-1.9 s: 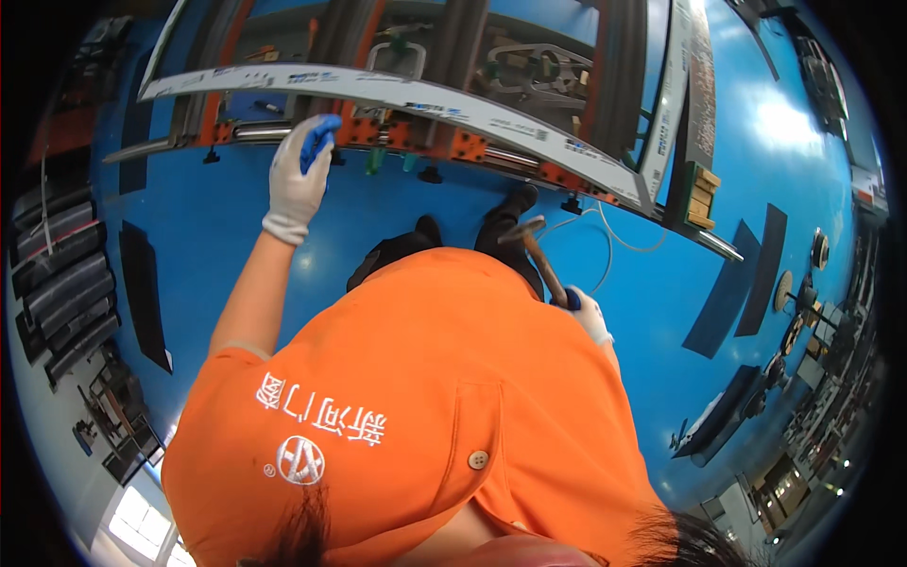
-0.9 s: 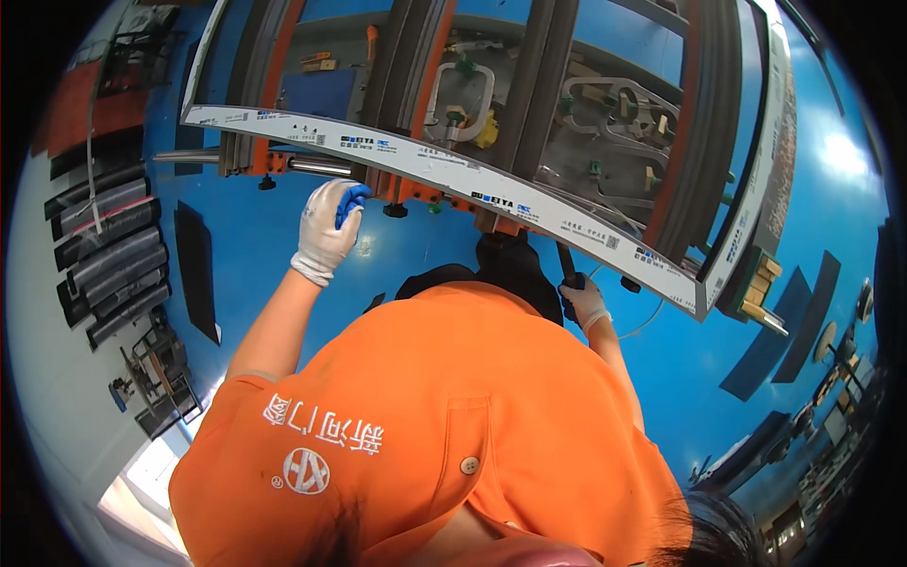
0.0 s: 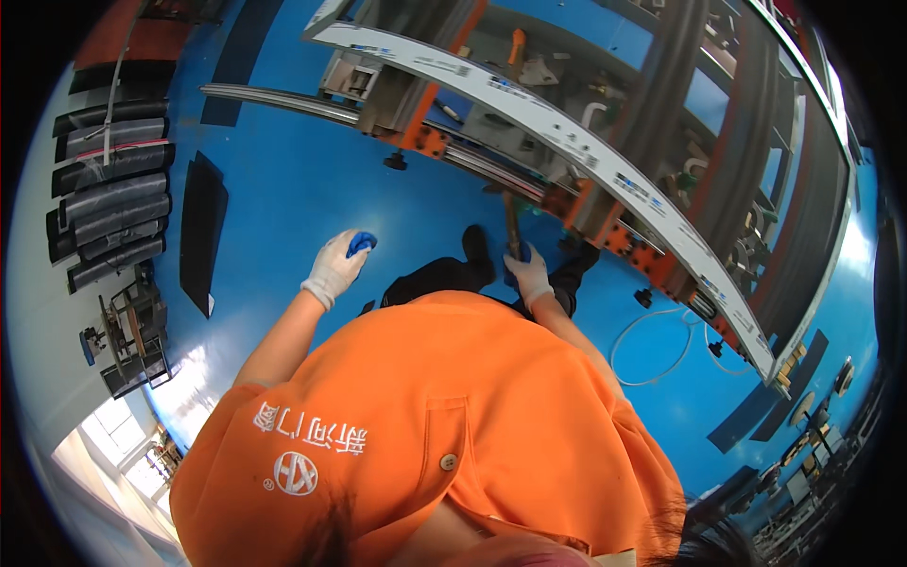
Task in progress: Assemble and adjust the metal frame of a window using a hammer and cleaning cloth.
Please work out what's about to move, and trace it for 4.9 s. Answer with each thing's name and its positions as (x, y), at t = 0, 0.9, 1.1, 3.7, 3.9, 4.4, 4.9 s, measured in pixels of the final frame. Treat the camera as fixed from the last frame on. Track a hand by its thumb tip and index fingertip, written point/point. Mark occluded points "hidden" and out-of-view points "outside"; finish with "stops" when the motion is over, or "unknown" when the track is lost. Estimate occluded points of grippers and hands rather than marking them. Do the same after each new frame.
wooden-handled hammer: (512, 231) hidden hidden (529, 94) stops
metal window frame with mesh screen: (659, 92) (652, 46) (647, 34) hidden hidden hidden hidden
left hand: (363, 251)/(363, 240) (429, 199)/(438, 194) (502, 112)/(519, 117) unknown
right hand: (505, 256)/(511, 250) (661, 247)/(692, 213) (671, 246)/(692, 212) (770, 105)/(762, 72) (777, 138)/(757, 92) (772, 122)/(726, 86) (712, 155)/(661, 110)

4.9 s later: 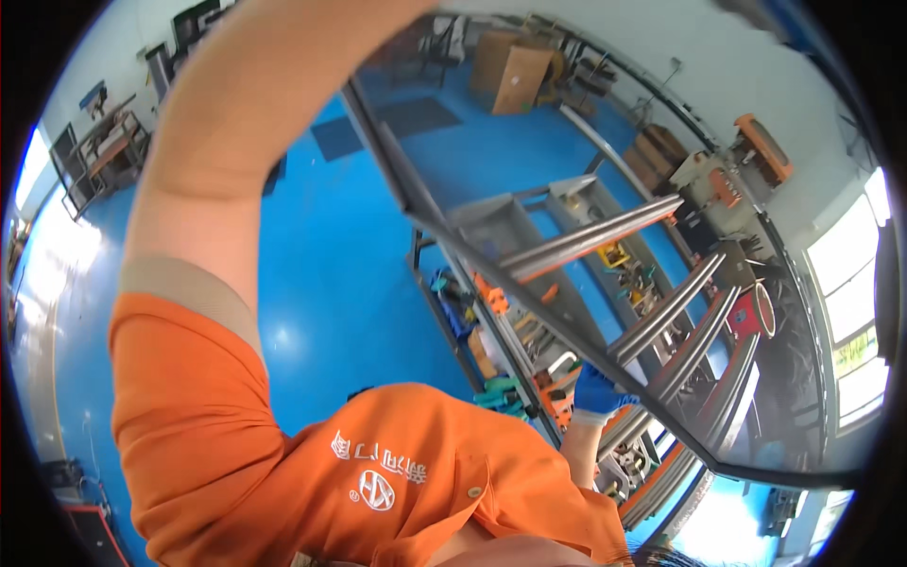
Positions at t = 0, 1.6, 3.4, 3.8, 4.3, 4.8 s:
metal window frame with mesh screen: (659, 213) (709, 287) (660, 224) (646, 236) (634, 254) (599, 296)
right hand: (638, 390)/(624, 356) (639, 387)/(621, 360) (568, 336)/(565, 323) (624, 401)/(621, 400) (689, 375)/(680, 380) (663, 382)/(656, 394)

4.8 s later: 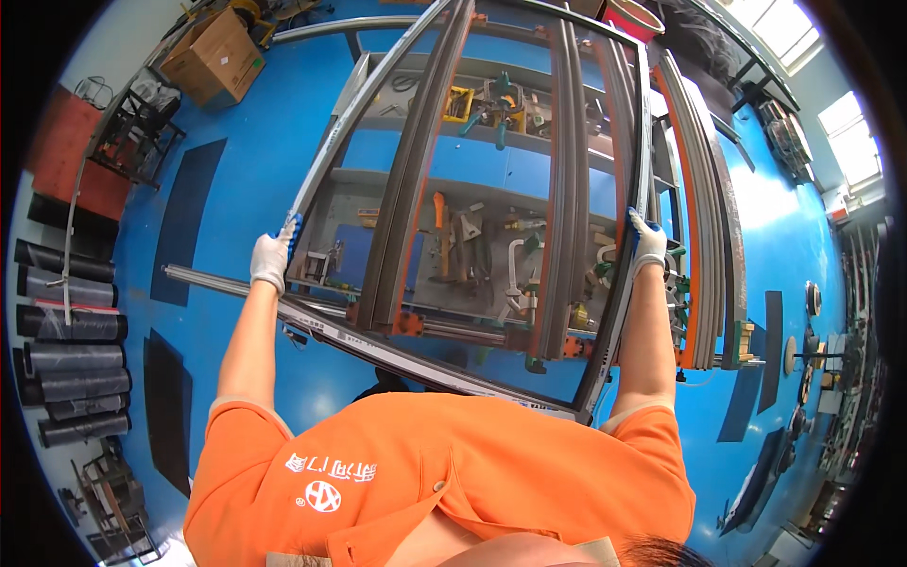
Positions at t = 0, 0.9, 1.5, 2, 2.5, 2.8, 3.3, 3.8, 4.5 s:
metal window frame with mesh screen: (482, 191) (497, 221) (504, 234) (522, 249) stops
left hand: (292, 224)/(281, 248) (326, 245)/(324, 258) (371, 260)/(342, 228) (551, 318)/(560, 270) (572, 369)/(598, 330) (572, 341)/(591, 302) (568, 345)/(590, 306) (566, 331)/(588, 296) (564, 316)/(591, 286)
right hand: (629, 207)/(631, 220) (641, 204)/(659, 204) (623, 409)/(600, 397) (602, 379)/(586, 355) (597, 368)/(581, 338) (611, 351)/(587, 318) (606, 337)/(579, 304) (600, 338)/(575, 301) (601, 327)/(580, 291)

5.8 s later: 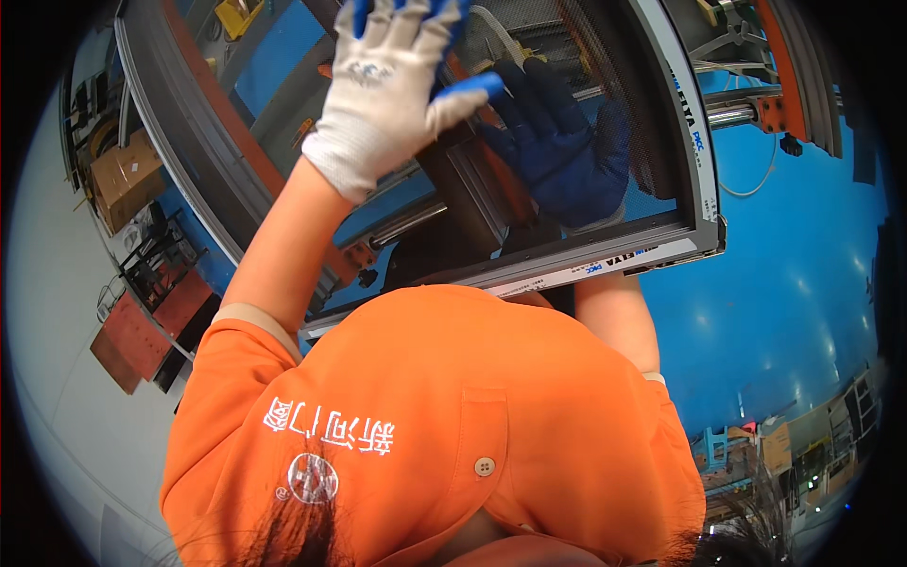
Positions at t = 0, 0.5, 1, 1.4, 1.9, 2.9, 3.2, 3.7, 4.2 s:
left hand: (515, 101)/outside (588, 247)/(611, 145) (507, 156)/(495, 56) outside (573, 16)/outside (619, 255)/(639, 144) (554, 83)/outside (582, 181)/(556, 39) (552, 302)/(598, 208)
right hand: (610, 109)/(541, 62) (609, 192)/(610, 119) (606, 92)/(523, 52) unknown

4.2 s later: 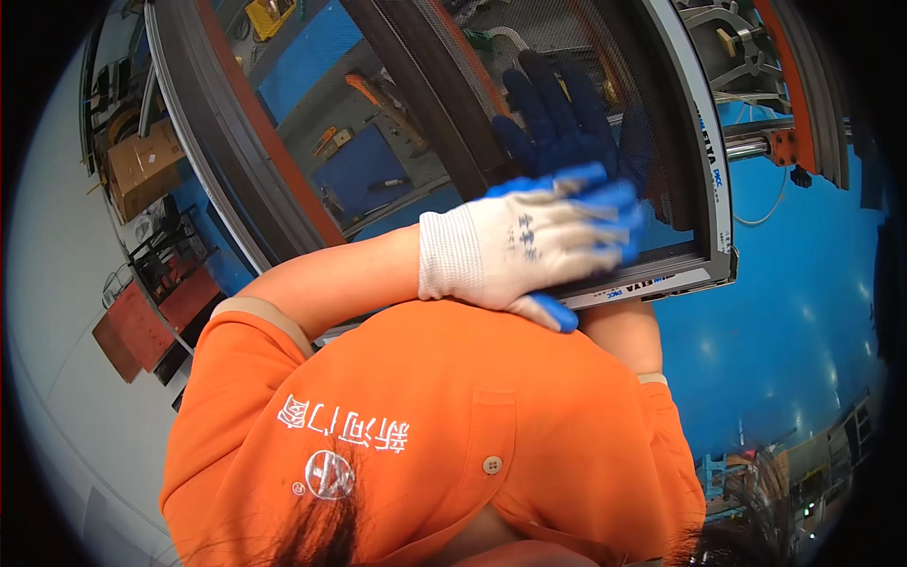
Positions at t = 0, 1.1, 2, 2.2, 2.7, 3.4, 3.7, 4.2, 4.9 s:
left hand: (566, 326)/(615, 240) (565, 176)/(559, 66) unknown
right hand: (641, 236)/(634, 137) (636, 127)/(560, 93) (643, 142)/(569, 97) (645, 140)/(569, 94) unknown

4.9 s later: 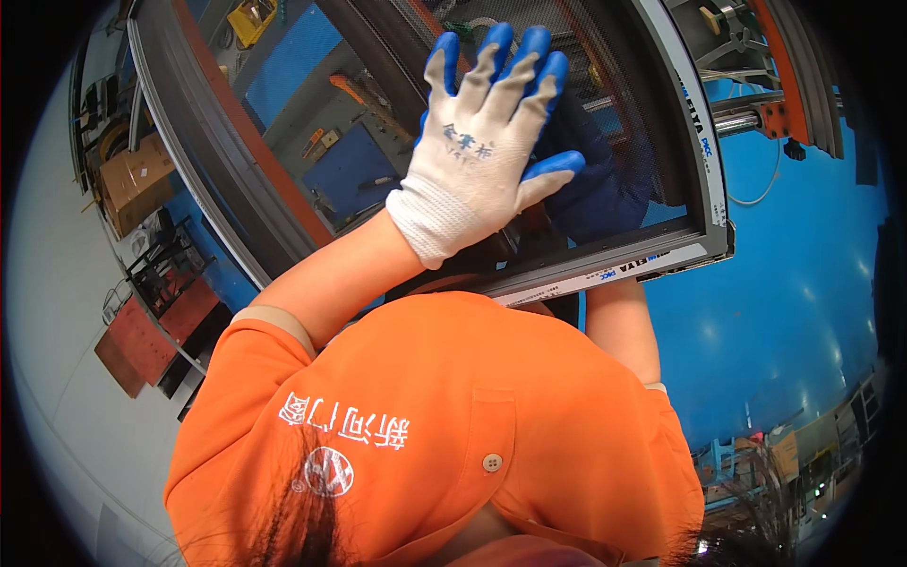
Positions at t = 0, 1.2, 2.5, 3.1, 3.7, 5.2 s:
metal window frame with mesh screen: (397, 71) (397, 71) (409, 74) (328, 49) (348, 55) (329, 138)
left hand: (569, 167)/(561, 70) (557, 255)/(603, 197) (263, 224)/(235, 234) (273, 228)/(271, 228) stops
right hand: (627, 133)/(551, 97) (635, 167)/(593, 146) (551, 152)/(546, 71) (479, 97)/(443, 30) (441, 216)/(392, 164) (715, 127)/(746, 95)

